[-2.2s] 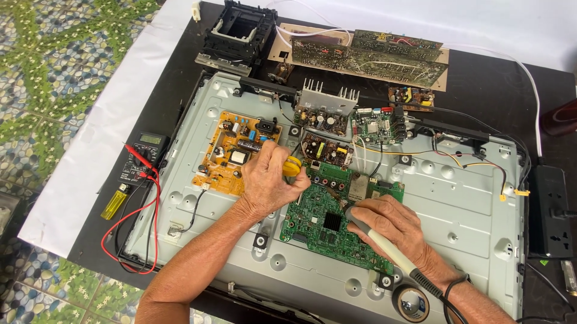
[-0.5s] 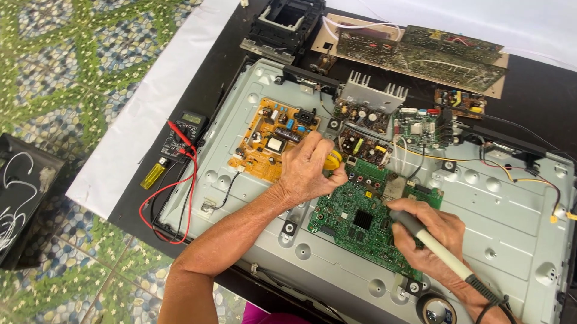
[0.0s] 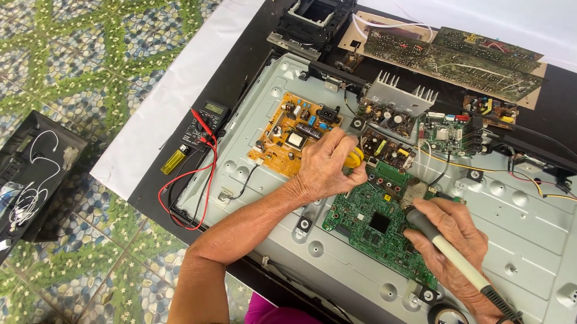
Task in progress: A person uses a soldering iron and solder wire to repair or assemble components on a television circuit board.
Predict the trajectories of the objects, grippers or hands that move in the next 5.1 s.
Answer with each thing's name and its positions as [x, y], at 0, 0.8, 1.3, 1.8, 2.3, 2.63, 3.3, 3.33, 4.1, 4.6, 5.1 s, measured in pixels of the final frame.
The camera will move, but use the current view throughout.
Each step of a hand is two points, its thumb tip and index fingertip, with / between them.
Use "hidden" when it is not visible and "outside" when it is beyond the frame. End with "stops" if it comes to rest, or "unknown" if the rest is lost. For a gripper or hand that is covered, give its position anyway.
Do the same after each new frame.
soldering iron with cream and grey handle: [453, 256] [444, 257] [443, 263] [442, 264] [438, 263] [436, 261] stops
right hand: [407, 234]/[418, 203] [398, 231]/[406, 213] [395, 235]/[406, 217] [404, 224]/[406, 217] [400, 221]/[400, 214] stops

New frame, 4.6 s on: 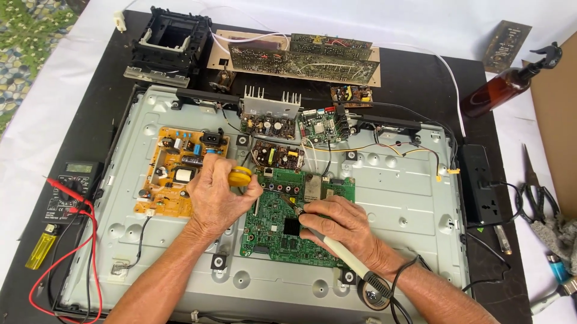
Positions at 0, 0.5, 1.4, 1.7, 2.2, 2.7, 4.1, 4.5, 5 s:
soldering iron with cream and grey handle: [341, 251] [339, 248] [338, 249] [337, 249] [337, 250] [339, 250] [365, 230] [368, 229] [376, 221]
yellow spool of solder wire: [240, 177] [241, 177] [236, 175] [235, 177] [236, 177] [236, 179] [255, 192] [260, 201] [256, 205]
left hand: [247, 175]/[236, 168] [247, 175]/[235, 169] [245, 174]/[227, 167] [245, 175]/[226, 168] [244, 177]/[228, 170] [248, 178]/[229, 171] [265, 187]/[254, 185] [270, 194]/[260, 196] [271, 197]/[257, 201]
right hand: [299, 225]/[298, 218] [300, 223]/[298, 216] [296, 234]/[299, 217] [296, 232]/[299, 216] [296, 233]/[297, 217] [298, 234]/[299, 216] [321, 214]/[323, 203] [322, 214]/[324, 202] [329, 207]/[331, 197]

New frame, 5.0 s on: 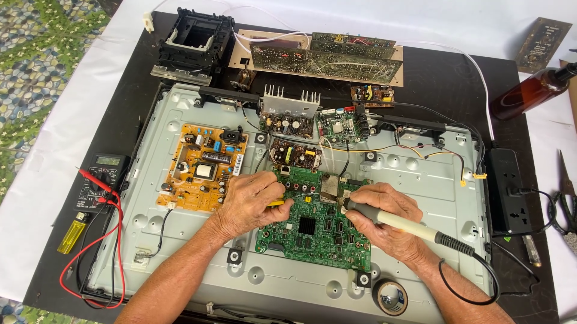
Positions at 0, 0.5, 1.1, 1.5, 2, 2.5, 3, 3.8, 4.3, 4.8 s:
soldering iron with cream and grey handle: [398, 223] [395, 224] [389, 227] stops
left hand: [291, 194]/[278, 198] [291, 196]/[275, 198] [290, 193]/[272, 197] [287, 194]/[272, 198] [288, 196]/[273, 198] [288, 203]/[278, 202] [276, 200]/[274, 202] [283, 191]/[278, 198] [280, 194]/[277, 202] [286, 194]/[283, 199]

